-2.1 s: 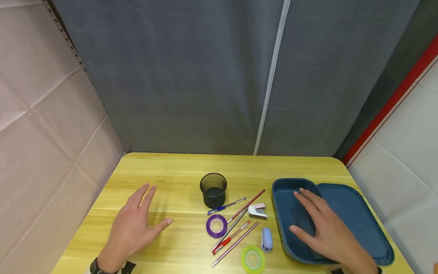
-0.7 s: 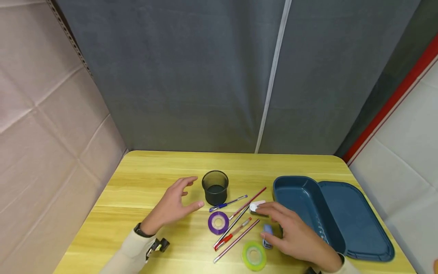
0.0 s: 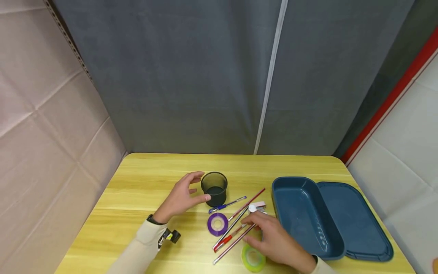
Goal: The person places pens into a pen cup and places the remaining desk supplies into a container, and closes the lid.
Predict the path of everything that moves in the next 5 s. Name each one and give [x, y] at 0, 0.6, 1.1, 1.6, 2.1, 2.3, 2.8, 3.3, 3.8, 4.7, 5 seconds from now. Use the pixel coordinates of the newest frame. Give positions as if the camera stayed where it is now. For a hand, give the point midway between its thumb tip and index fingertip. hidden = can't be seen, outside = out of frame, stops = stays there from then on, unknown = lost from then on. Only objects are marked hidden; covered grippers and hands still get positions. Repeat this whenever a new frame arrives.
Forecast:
red pencil with eraser: [235, 244] [235, 244] [235, 244] [235, 245] [234, 248] [234, 248] [234, 244] [235, 233] [235, 221] [224, 181] [222, 175]
right hand: [241, 233] [236, 240] [234, 245] [231, 245] [227, 253] [228, 254] [227, 251] [229, 238] [230, 223] [223, 185] [219, 174]

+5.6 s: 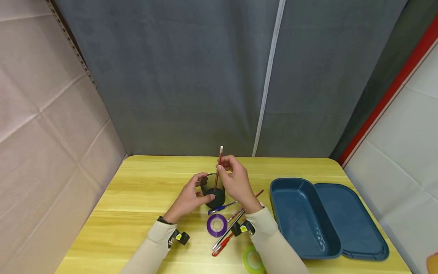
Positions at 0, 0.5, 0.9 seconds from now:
red pencil with eraser: [218, 169] [219, 175] [217, 182]

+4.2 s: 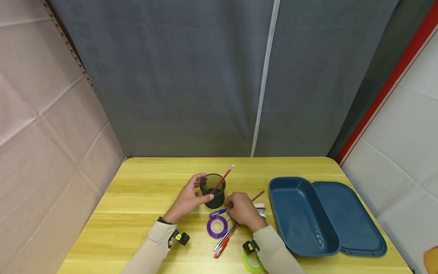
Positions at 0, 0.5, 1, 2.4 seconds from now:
blue capped pen: [228, 209] [227, 208] [229, 206] [227, 182]
right hand: [226, 211] [224, 210] [225, 210] [225, 184]

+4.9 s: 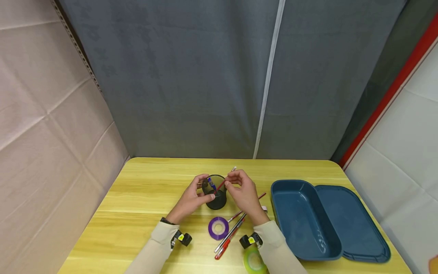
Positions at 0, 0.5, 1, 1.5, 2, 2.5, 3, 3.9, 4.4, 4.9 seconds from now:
right hand: [226, 180] [228, 181] [228, 188] [227, 201] [227, 216] [228, 223] [227, 233] [227, 239] stops

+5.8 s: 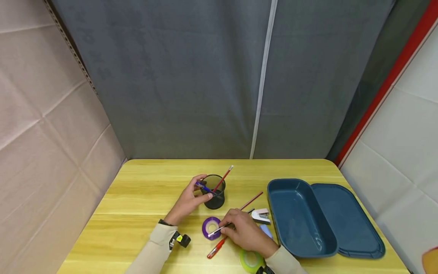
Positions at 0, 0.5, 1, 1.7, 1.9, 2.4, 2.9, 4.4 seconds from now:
black pencil with eraser: [231, 225] [231, 214] [231, 211] [226, 201] [224, 197] [226, 190] [224, 180] [222, 181]
right hand: [219, 232] [220, 221] [219, 212] [219, 201] [219, 196] [222, 184] [225, 173] [226, 175]

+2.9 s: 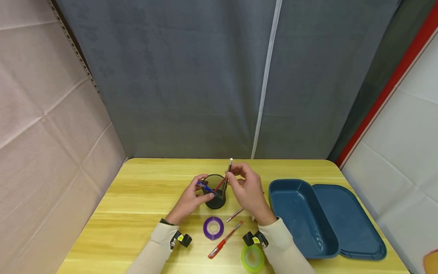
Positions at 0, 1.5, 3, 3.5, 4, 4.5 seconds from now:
right hand: [227, 173] [228, 175] [230, 184] [228, 198] [226, 214] [225, 229]

